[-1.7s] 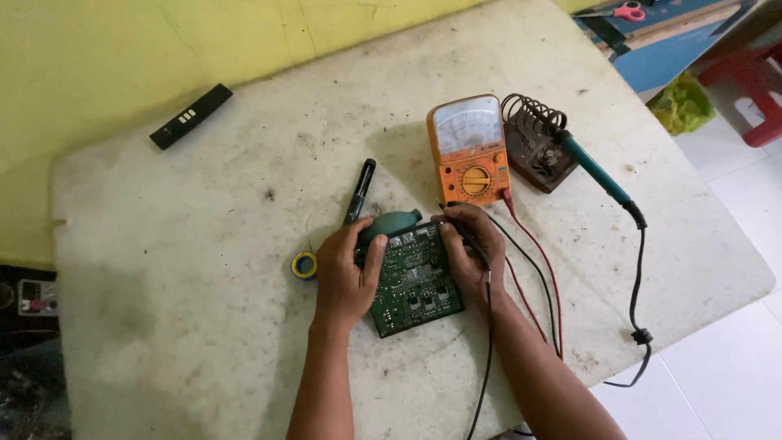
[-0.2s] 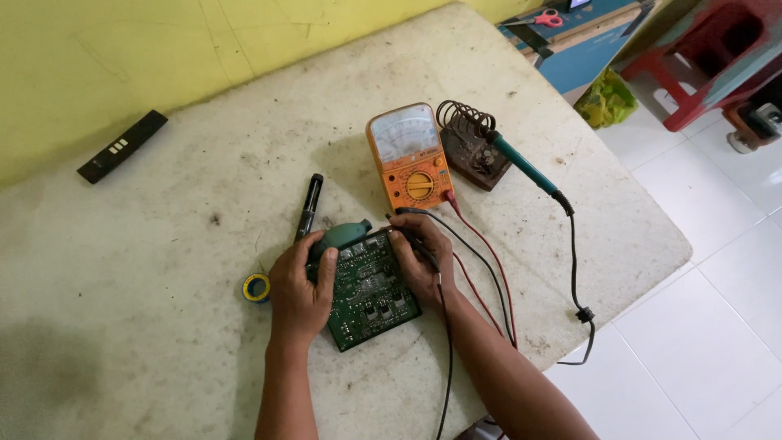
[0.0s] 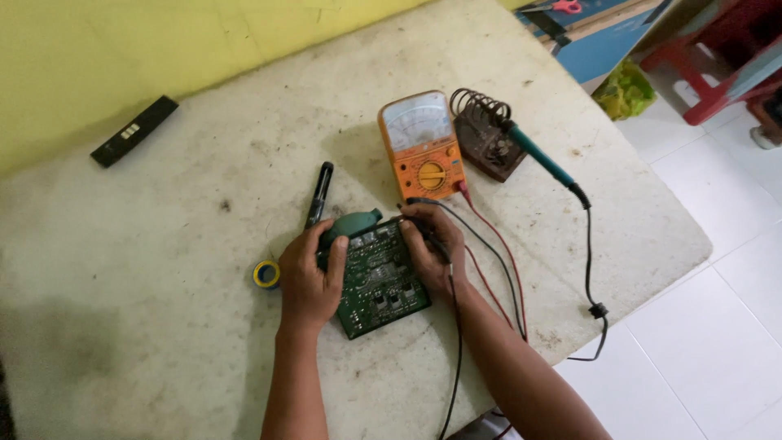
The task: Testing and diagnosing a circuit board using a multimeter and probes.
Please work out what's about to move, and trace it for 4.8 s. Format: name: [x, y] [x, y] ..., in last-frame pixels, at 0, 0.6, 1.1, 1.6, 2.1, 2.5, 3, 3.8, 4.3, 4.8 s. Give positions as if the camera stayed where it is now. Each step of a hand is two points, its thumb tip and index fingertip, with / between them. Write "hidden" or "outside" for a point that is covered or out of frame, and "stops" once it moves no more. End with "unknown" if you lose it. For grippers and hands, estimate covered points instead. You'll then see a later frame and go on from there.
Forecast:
green circuit board: [380, 280] [377, 276] [376, 274] [376, 275] [376, 275] [376, 274] [376, 275] [377, 277] [389, 238] [355, 256]
black multimeter probe: [431, 238] [433, 234] [433, 234] [433, 232] [432, 231] [432, 230] [433, 232] [433, 235] [467, 224] [446, 253]
green rubber blower bulb: [353, 225] [353, 225] [353, 225] [353, 225] [353, 225] [353, 225] [353, 225] [353, 225] [328, 242] hidden
left hand: [344, 236]/[334, 219] [346, 237]/[334, 219] [345, 236]/[335, 218] [345, 236]/[335, 218] [343, 237]/[333, 219] [343, 236]/[333, 218] [343, 236]/[335, 217] [343, 238]/[334, 218] [356, 251]/[342, 235] [320, 246]/[319, 237]
right hand: [407, 220]/[406, 208] [411, 218]/[412, 208] [410, 218]/[410, 208] [410, 218]/[409, 208] [412, 217]/[409, 207] [412, 217]/[410, 208] [412, 217]/[410, 208] [401, 225]/[409, 210] [444, 209]/[455, 196] [412, 255]/[415, 229]

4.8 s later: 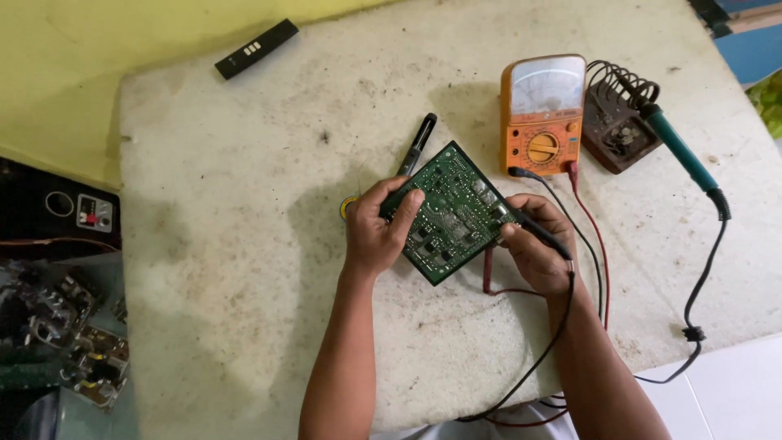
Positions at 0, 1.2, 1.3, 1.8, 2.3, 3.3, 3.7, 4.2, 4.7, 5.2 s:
green circuit board: [446, 213] [237, 322] [245, 311] [434, 208] [461, 211] [445, 212] [450, 214] stops
black multimeter probe: [538, 232] [336, 297] [341, 289] [511, 232] [545, 248] [514, 243] [519, 245] [525, 250] stops
green rubber blower bulb: hidden hidden hidden hidden [433, 167] [430, 159] [435, 159] [438, 160] [452, 166] [452, 166]
left hand: [420, 193]/[418, 186] [213, 304]/[222, 301] [219, 305]/[214, 301] [429, 220]/[414, 191] [447, 217]/[439, 188] [416, 198]/[392, 152] [422, 177]/[423, 171] [436, 189]/[429, 169] [438, 196]/[430, 179] [449, 203]/[438, 174]
right hand: [501, 225]/[509, 201] [315, 319]/[311, 276] [318, 313]/[317, 268] [468, 241]/[477, 199] [499, 243]/[506, 212] [481, 240]/[494, 202] [484, 243]/[498, 205] stops

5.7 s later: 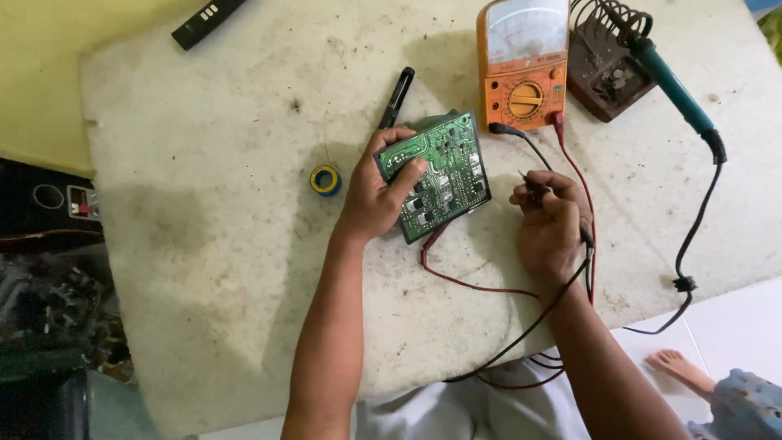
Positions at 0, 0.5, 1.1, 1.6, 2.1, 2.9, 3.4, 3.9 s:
black multimeter probe: [552, 204] [532, 213] [527, 207] [527, 206] stops
right hand: [541, 202]/[533, 177] [501, 200]/[511, 197] [497, 192]/[509, 189] stops

